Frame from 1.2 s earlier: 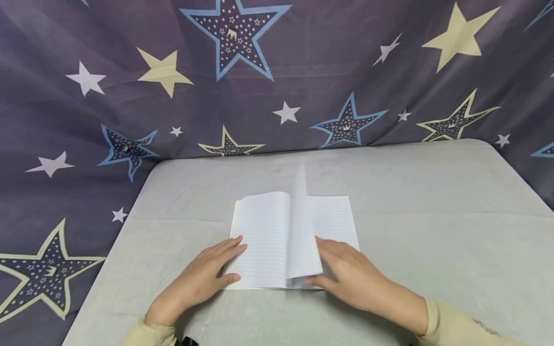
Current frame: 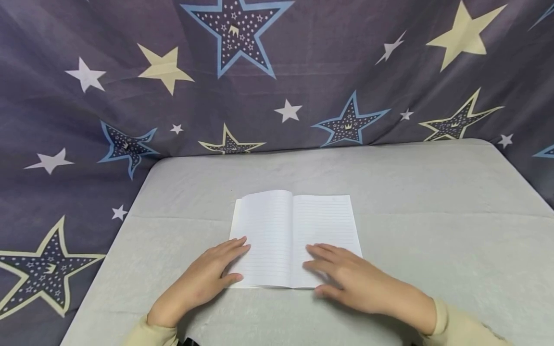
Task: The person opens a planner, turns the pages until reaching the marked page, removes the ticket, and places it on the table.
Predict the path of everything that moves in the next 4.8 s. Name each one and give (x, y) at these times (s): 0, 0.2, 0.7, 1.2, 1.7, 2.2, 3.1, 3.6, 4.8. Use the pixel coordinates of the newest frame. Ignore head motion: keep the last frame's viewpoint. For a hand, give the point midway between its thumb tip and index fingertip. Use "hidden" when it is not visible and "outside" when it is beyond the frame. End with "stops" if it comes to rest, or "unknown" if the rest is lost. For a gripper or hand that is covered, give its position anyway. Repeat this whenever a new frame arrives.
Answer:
yellow paper ticket: hidden hidden hidden (315, 239) (315, 239) (315, 239) (314, 241) (316, 242) (326, 231)
right hand: (304, 277) (329, 265) (345, 267) (340, 240) (289, 274) (286, 294) (310, 233) (312, 207) (325, 199)

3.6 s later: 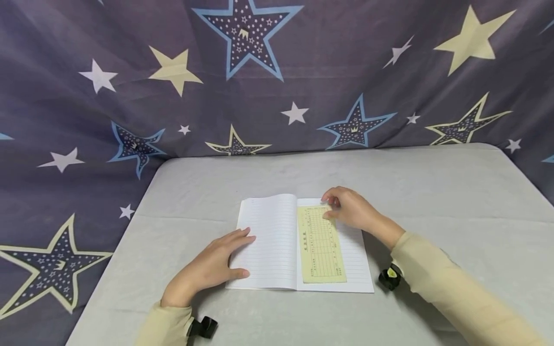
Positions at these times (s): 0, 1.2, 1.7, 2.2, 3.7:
yellow paper ticket: (321, 244) (332, 233) (378, 215) (390, 207) (390, 207)
right hand: (318, 209) (330, 201) (372, 184) (381, 180) (349, 263)

